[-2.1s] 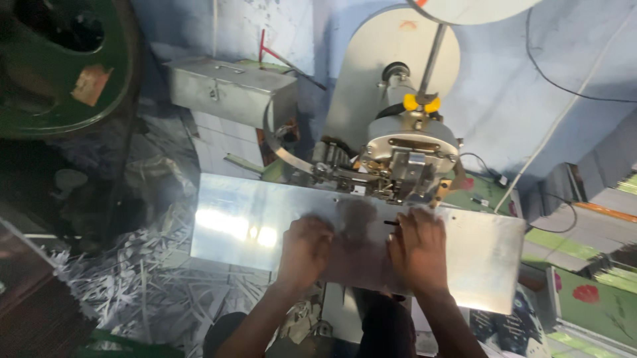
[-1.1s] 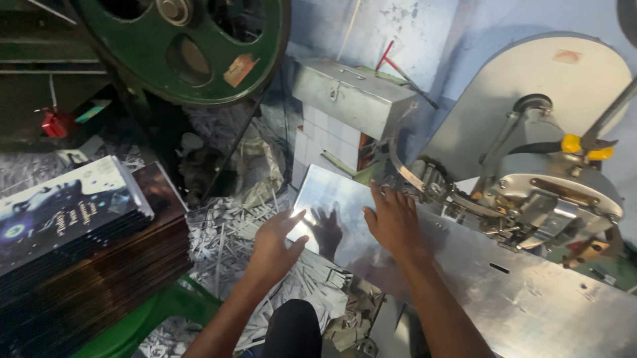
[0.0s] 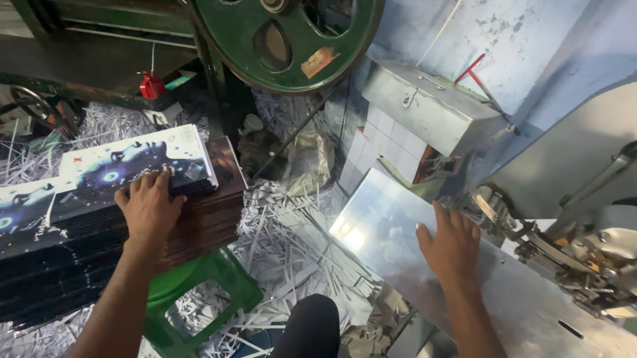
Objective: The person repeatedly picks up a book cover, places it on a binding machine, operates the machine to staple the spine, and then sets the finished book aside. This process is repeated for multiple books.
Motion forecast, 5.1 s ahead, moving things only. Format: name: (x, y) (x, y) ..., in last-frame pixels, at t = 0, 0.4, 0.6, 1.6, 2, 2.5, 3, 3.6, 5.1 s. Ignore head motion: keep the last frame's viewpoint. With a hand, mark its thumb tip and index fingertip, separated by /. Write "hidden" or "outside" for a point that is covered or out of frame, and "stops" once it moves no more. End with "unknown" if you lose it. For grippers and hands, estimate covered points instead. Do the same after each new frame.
book with blue face and galaxy cover: (134, 166) (132, 181) (140, 182) (223, 198) (301, 222) (371, 236) (414, 251) (429, 248) (430, 218)
left hand: (183, 200)/(166, 170) (174, 200)/(177, 184) (184, 205)/(188, 193) (259, 249)/(252, 224) (276, 191)/(262, 152) (315, 195)/(307, 170) (328, 196)/(324, 172) (310, 194)/(308, 198) (277, 196)/(283, 189)
right hand: (421, 225)/(437, 202) (412, 217)/(422, 199) (354, 206)/(360, 189) (299, 219)/(297, 206) (350, 243)/(347, 224) (393, 257)/(391, 240) (408, 267)/(405, 248) (424, 268)/(420, 249) (402, 263)/(395, 254)

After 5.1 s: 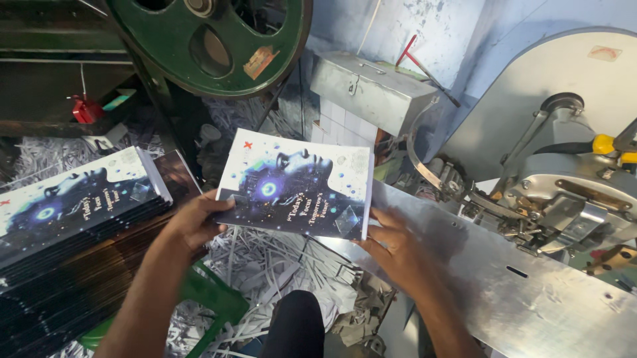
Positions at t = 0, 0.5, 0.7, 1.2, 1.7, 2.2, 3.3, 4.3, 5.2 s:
book with blue face and galaxy cover: (297, 186) (312, 189) (327, 199) (349, 210) (359, 215) (368, 222) (421, 251) (453, 269) (460, 274)
left hand: (232, 201)/(238, 194) (245, 152)/(251, 160) (260, 142)/(268, 149) (304, 160)/(307, 156) (318, 164)/(314, 160) (328, 171)/(322, 167) (374, 194)/(367, 188) (402, 208)/(398, 203) (404, 215)/(415, 199)
right hand: (359, 242)/(352, 234) (365, 223)/(360, 218) (386, 216)/(383, 208) (413, 206)/(406, 204) (418, 204)/(422, 220) (428, 212)/(436, 235) (496, 245)/(503, 269) (537, 277)/(550, 253) (543, 281)/(555, 256)

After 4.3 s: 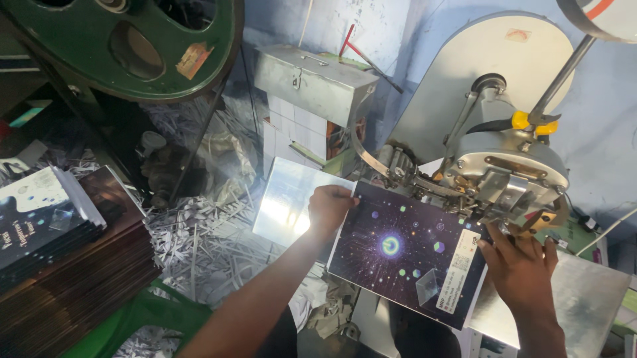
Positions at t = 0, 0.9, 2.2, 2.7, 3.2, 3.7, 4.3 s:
book with blue face and galaxy cover: (408, 254) (414, 258) (456, 277) (483, 285) (498, 295) (509, 298) (514, 300)
left hand: (356, 201)/(351, 196) (358, 207)/(367, 190) (389, 231)/(405, 205) (412, 238)/(427, 216) (422, 247)/(443, 222) (433, 246)/(451, 226) (438, 247)/(454, 227)
right hand: (482, 251)/(491, 227) (487, 254)/(494, 229) (540, 275)/(550, 253) (485, 251)/(501, 227) (486, 253)/(497, 227) (496, 256)/(508, 234) (500, 255)/(510, 234)

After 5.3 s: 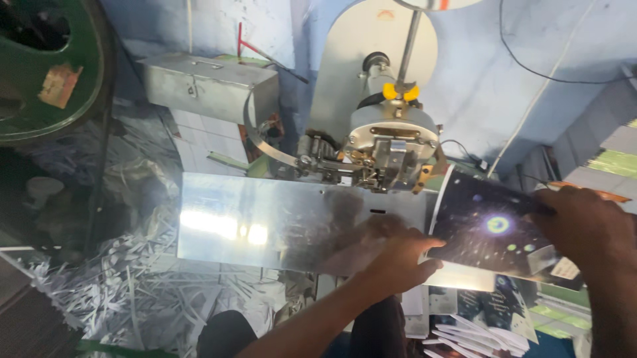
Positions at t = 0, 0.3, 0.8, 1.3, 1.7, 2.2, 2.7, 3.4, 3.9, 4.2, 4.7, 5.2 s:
book with blue face and galaxy cover: (513, 231) (586, 197) (521, 238) (513, 244) (501, 239) (499, 245) (521, 251) (556, 274) (504, 294) stops
left hand: (443, 265)/(444, 240) (484, 269)/(493, 243) (482, 257)/(468, 236) (453, 217)/(454, 228) (444, 217)/(442, 227) (444, 219)/(439, 230) (454, 223)/(452, 235) (448, 229)/(446, 237) (448, 229)/(446, 235) (446, 230)/(444, 235) (417, 226)/(420, 229) (336, 212)/(335, 205)
right hand: (533, 217)/(537, 202) (614, 205)/(618, 202) (508, 247)/(513, 235) (470, 247)/(472, 231) (442, 258)/(462, 228) (515, 290)/(557, 301) (533, 321)/(542, 308) (574, 315)/(563, 312) (498, 342)/(539, 323) (560, 309)/(548, 307) (472, 231)/(486, 212) (371, 224)/(372, 200)

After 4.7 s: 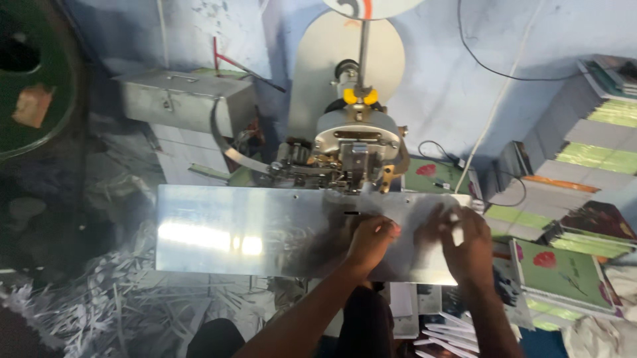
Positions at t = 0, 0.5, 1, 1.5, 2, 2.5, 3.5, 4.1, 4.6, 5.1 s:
left hand: (393, 227)/(397, 230) (312, 218)/(312, 211) (271, 214)/(272, 210) (238, 215)/(239, 213) (173, 225)/(163, 219) (17, 298)/outside outside outside outside (64, 353)/(45, 331)
right hand: (444, 229)/(456, 209) (345, 228)/(345, 205) (295, 218)/(288, 198) (245, 210)/(233, 189) (227, 213)/(218, 182) (228, 211)/(222, 180) (228, 214)/(222, 182) (108, 238)/(122, 216) (21, 295)/(22, 304) (108, 285)/(104, 271)

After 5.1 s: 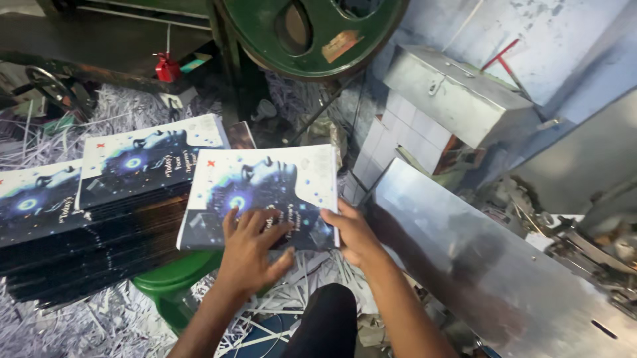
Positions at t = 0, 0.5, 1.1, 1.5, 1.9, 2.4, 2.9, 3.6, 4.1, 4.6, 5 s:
book with blue face and galaxy cover: (259, 199) (351, 216) (409, 229) (419, 235) (436, 221) (427, 210) (435, 197) (439, 209) (437, 219) (444, 227) (451, 235)
left hand: (289, 248)/(286, 222) (316, 173)/(301, 154) (353, 182)/(345, 163) (355, 174)/(343, 158) (333, 191)/(333, 194) (325, 210)/(331, 199) (300, 187)/(308, 175) (327, 146)/(337, 141) (370, 159)/(369, 155) (382, 167)/(374, 162) (391, 172)/(379, 171)
right hand: (322, 212)/(318, 197) (395, 232)/(391, 212) (436, 247)/(429, 226) (443, 253)/(437, 231) (460, 250)/(452, 229) (459, 241)/(446, 221) (426, 258)/(421, 240) (448, 234)/(442, 224) (475, 228)/(469, 227) (481, 237)/(484, 263) (491, 248)/(493, 267)

